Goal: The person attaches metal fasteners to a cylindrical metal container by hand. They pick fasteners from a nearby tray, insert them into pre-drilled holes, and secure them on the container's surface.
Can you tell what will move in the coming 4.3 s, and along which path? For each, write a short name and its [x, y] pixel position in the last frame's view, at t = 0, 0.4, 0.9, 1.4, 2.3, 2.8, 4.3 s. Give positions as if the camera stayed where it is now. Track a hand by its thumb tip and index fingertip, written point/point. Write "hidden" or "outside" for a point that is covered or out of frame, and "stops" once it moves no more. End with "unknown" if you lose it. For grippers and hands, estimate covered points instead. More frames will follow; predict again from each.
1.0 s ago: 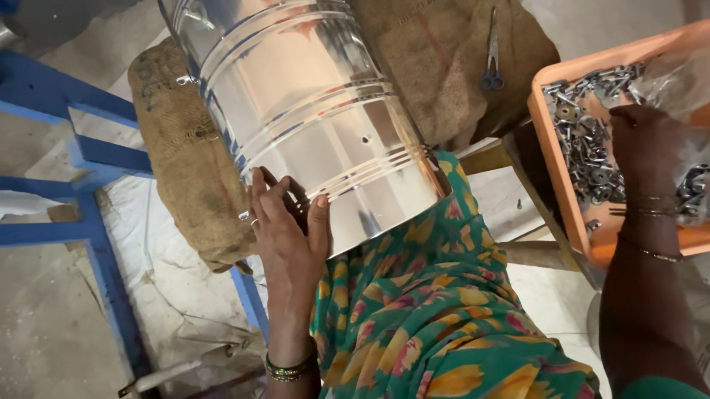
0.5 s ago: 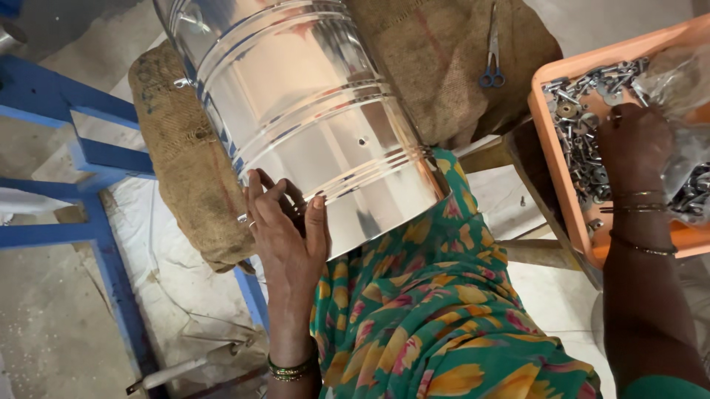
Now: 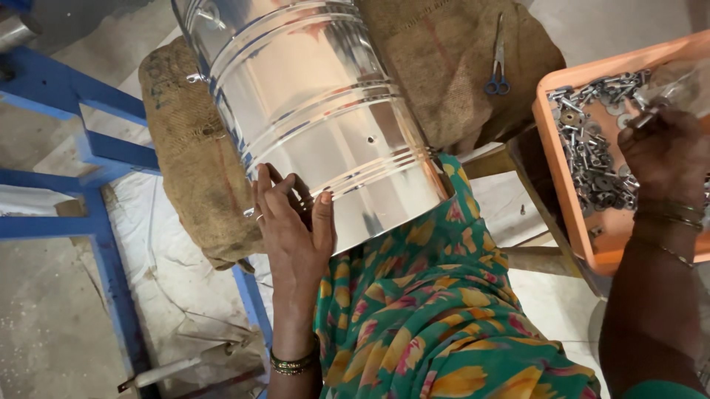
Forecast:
flat round metal washer: [570, 116] [570, 116] [570, 116] [593, 111] [288, 159] [312, 168] [299, 167]
small metal bolt fastener: [642, 119] hidden hidden hidden [316, 140] [315, 165] [295, 164]
left hand: [326, 193]/[289, 181] [325, 193]/[289, 180] [325, 193]/[290, 181] [322, 193]/[287, 179] [275, 174]/[284, 169] [298, 181]/[303, 181] [248, 188]/[267, 178]
right hand: [662, 109]/[654, 111] [602, 124]/[607, 121] [592, 130]/[601, 129] [611, 114]/[619, 123] [323, 145]/[303, 131] [324, 167]/[314, 157] [302, 169]/[285, 153]

